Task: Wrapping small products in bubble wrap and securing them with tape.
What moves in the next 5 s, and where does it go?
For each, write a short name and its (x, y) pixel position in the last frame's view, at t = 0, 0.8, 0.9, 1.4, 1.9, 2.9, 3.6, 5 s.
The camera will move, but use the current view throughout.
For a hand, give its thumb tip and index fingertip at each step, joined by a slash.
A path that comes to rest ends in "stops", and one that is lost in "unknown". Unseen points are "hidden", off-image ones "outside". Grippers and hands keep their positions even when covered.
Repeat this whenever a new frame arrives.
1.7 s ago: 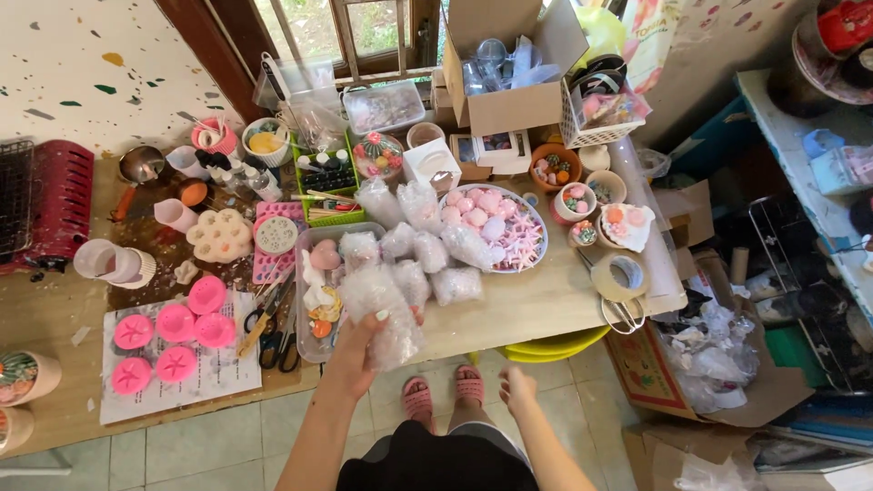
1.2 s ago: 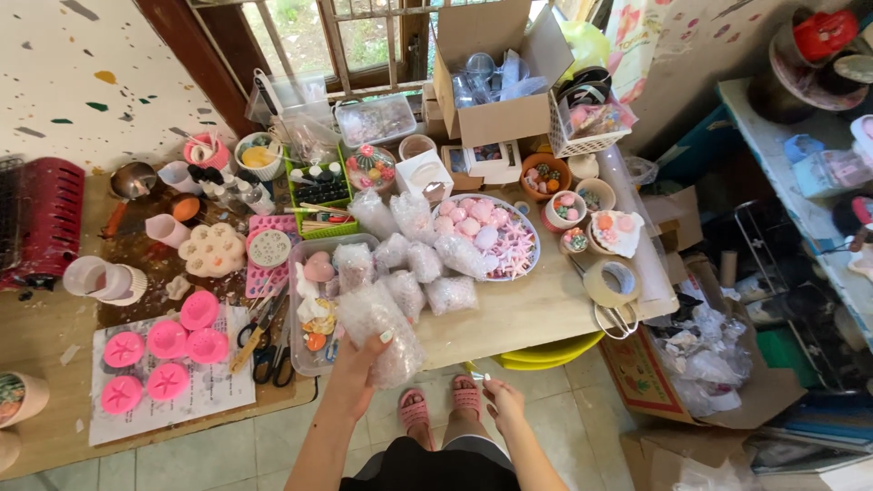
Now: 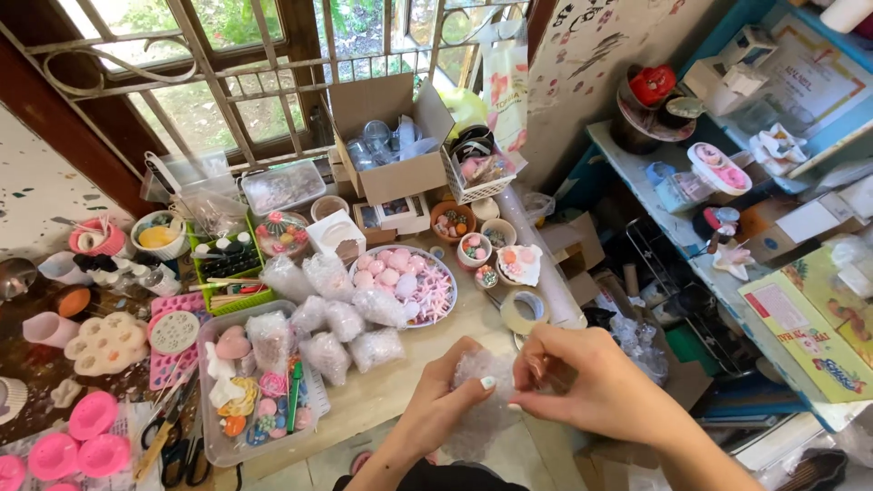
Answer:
bubble-wrapped small candle: (480, 405) (514, 426) (517, 427) (506, 435) (509, 435) (474, 364) (334, 367) (314, 410)
left hand: (487, 384)/(484, 366) (514, 454)/(505, 391) (517, 466)/(497, 407) (524, 470)/(489, 388) (514, 477)/(532, 387) (488, 402)/(453, 332) (319, 370)/(305, 361) (280, 400)/(284, 383)
right hand: (516, 400)/(537, 376) (515, 360)/(529, 356) (508, 368)/(519, 366) (495, 400)/(506, 399) (533, 388)/(494, 393) (448, 398)/(509, 374) (336, 413)/(354, 382) (385, 386)/(381, 380)

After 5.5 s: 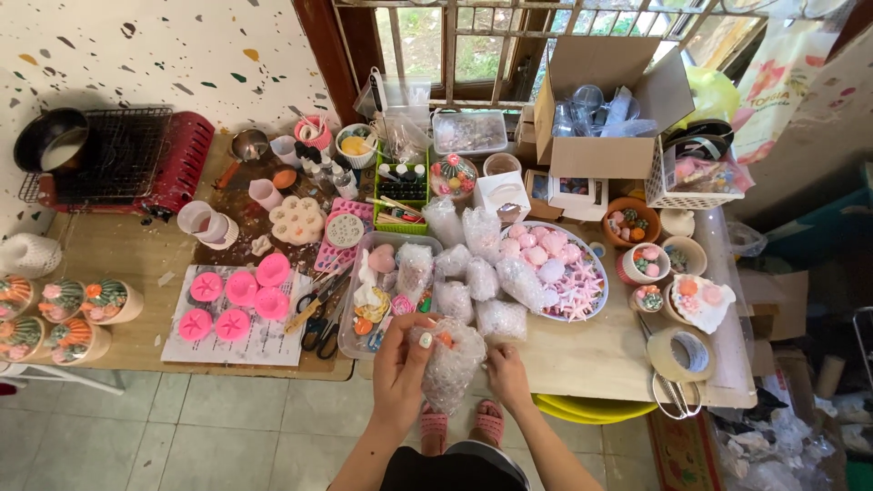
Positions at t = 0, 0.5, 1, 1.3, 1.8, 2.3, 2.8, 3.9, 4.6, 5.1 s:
bubble-wrapped small candle: (449, 363) (457, 356) (504, 351) (573, 375) (633, 400) (639, 423) (627, 429) (609, 349) (608, 316) (608, 316)
roll of clear packing tape: (679, 355) (679, 355) (679, 355) (679, 355) (679, 355) (679, 355) (679, 355) (679, 355) (670, 359) (629, 370)
left hand: (424, 339)/(430, 325) (431, 332)/(436, 319) (471, 324)/(478, 317) (525, 343)/(556, 330) (607, 407)/(606, 356) (611, 424)/(613, 387) (598, 432)/(606, 401) (456, 366)/(460, 363) (427, 390)/(427, 387) (542, 362)/(550, 352)
right hand: (487, 361)/(488, 353) (491, 372)/(488, 365) (571, 421)/(579, 405) (618, 396)/(646, 372) (670, 360)/(692, 353) (668, 351)/(672, 352) (614, 380)/(613, 369) (587, 352)/(613, 361) (656, 375)/(665, 363) (643, 392)/(640, 378)

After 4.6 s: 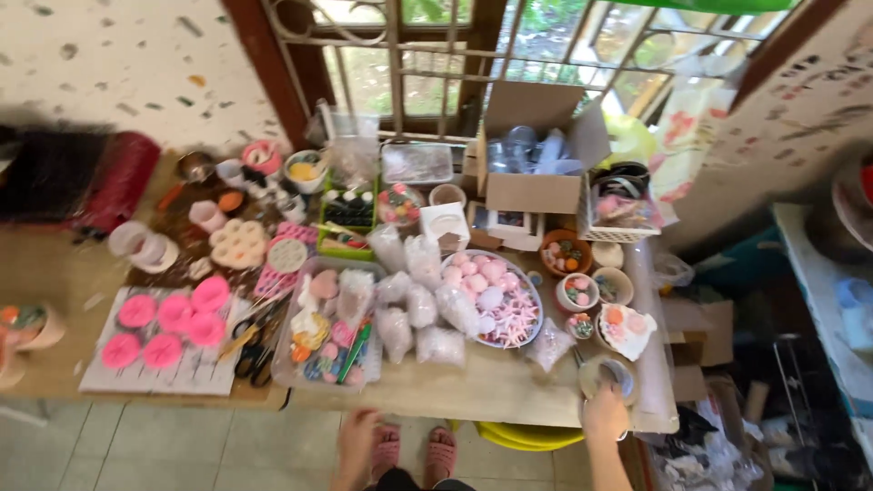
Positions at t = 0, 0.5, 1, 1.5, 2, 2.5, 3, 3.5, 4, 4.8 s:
roll of clear packing tape: (607, 378) (572, 401) outside outside outside outside outside outside outside outside
left hand: (376, 413)/(377, 410) (482, 380)/(491, 370) (551, 441)/(545, 372) (549, 455)/(534, 427) (558, 466)/(543, 440) (544, 477)/(526, 451) outside/(478, 464) outside outside (442, 489)/(432, 479)
right hand: (598, 395)/(606, 382) (575, 408)/(574, 395) (609, 406)/(591, 400) (578, 425)/(585, 407) (583, 433)/(590, 430) (570, 430)/(573, 423) (515, 450)/(511, 430) (482, 483)/(485, 481) (450, 480)/(448, 462) (465, 420)/(464, 417)

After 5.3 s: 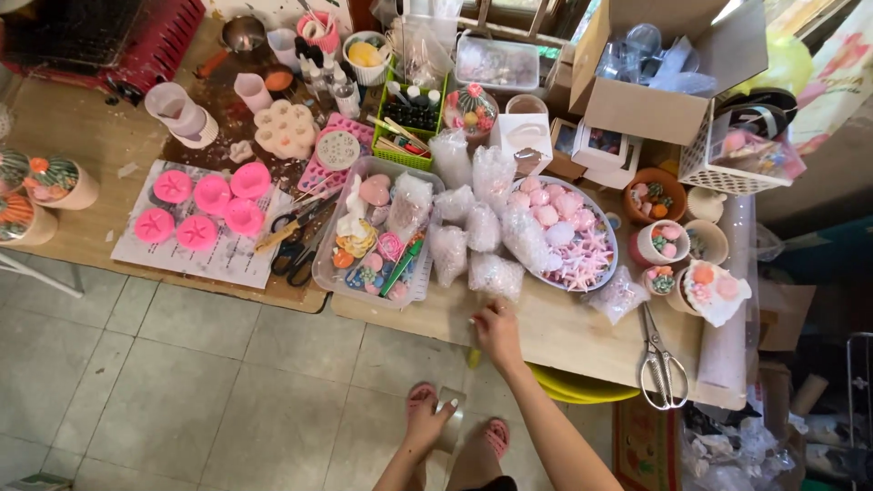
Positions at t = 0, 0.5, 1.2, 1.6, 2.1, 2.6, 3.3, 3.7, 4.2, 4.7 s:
roll of clear packing tape: (447, 419) (446, 423) (448, 415) (449, 420) (450, 419) (425, 431) (485, 416) (491, 417) (485, 410) (486, 405)
silver metal scissors: (659, 360) (659, 360) (652, 356) (554, 407) (515, 387) (536, 409) (530, 353) (519, 320) (494, 322) (579, 403)
left hand: (453, 404)/(443, 407) (452, 399)/(441, 386) (458, 394)/(459, 392) (458, 387)/(459, 391) (459, 387)/(462, 394) (450, 410)/(445, 405) (487, 428)/(479, 375) (496, 418)/(485, 377) (492, 407)/(478, 371) (492, 391)/(488, 374)
right hand: (475, 320)/(477, 316) (578, 342)/(582, 333) (650, 384)/(669, 371) (551, 416)/(556, 402) (513, 403)/(524, 395) (531, 434)/(542, 418) (513, 370)/(527, 367) (522, 335)/(529, 328) (509, 331)/(514, 326) (574, 417)/(582, 402)

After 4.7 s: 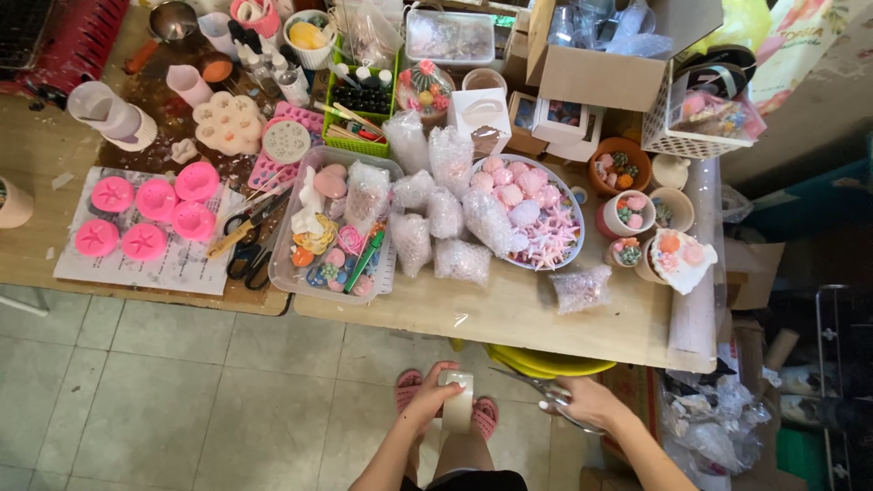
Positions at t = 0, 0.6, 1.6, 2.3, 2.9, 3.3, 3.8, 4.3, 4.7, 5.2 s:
roll of clear packing tape: (456, 401) (456, 403) (488, 408) (486, 405) (492, 398) (491, 399) (453, 415) (527, 430) (533, 418) (508, 441)
silver metal scissors: (548, 391) (517, 381) (529, 369) (511, 312) (536, 345) (555, 383) (560, 392) (566, 382) (588, 391) (567, 344)
left hand: (460, 387)/(458, 368) (461, 387)/(460, 371) (495, 429)/(490, 372) (490, 396)/(477, 369) (496, 380)/(492, 366) (495, 381)/(492, 367) (474, 398)/(472, 386) (538, 423)/(537, 397) (532, 442)/(524, 392) (519, 421)/(514, 395)
right hand: (543, 407)/(552, 389) (515, 403)/(531, 387) (505, 384)/(519, 380) (516, 321)/(521, 315) (540, 359)/(543, 343) (559, 398)/(567, 384) (564, 416)/(577, 400) (548, 403)/(552, 387) (569, 403)/(584, 397) (562, 357)/(567, 350)

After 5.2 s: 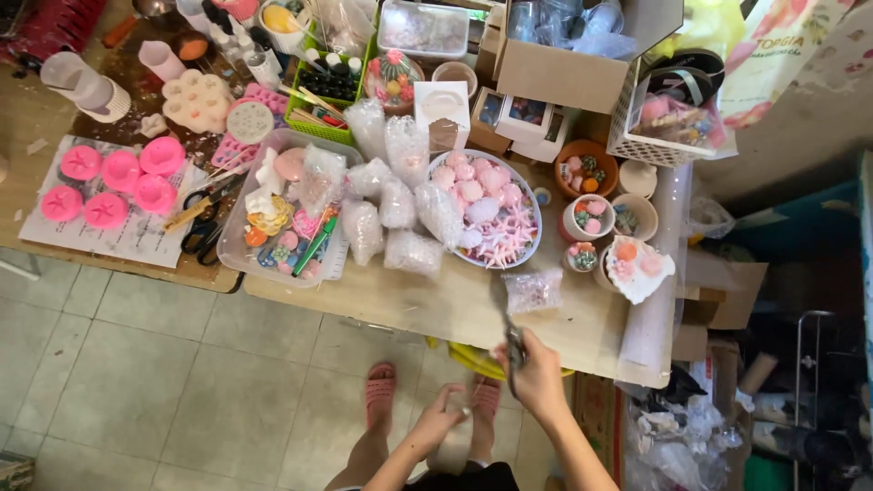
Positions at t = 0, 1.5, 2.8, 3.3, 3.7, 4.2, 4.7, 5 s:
roll of clear packing tape: (452, 436) (450, 440) (414, 447) (441, 401) (588, 352) (593, 339) (593, 326) (593, 326)
silver metal scissors: (511, 340) (562, 414) (588, 338) stops
left hand: (465, 417)/(464, 391) (472, 418)/(471, 413) outside/(397, 393) (442, 486)/(451, 387) (453, 371)/(461, 338) (354, 315)/(360, 302) (330, 293)/(338, 285) (300, 257)/(308, 256)
right hand: (501, 352)/(507, 344) (561, 434)/(571, 427) (429, 469)/(443, 456) (468, 447)/(494, 431) (566, 362)/(576, 363) (579, 361)/(581, 357) (549, 371)/(561, 374) (487, 375)/(476, 377)

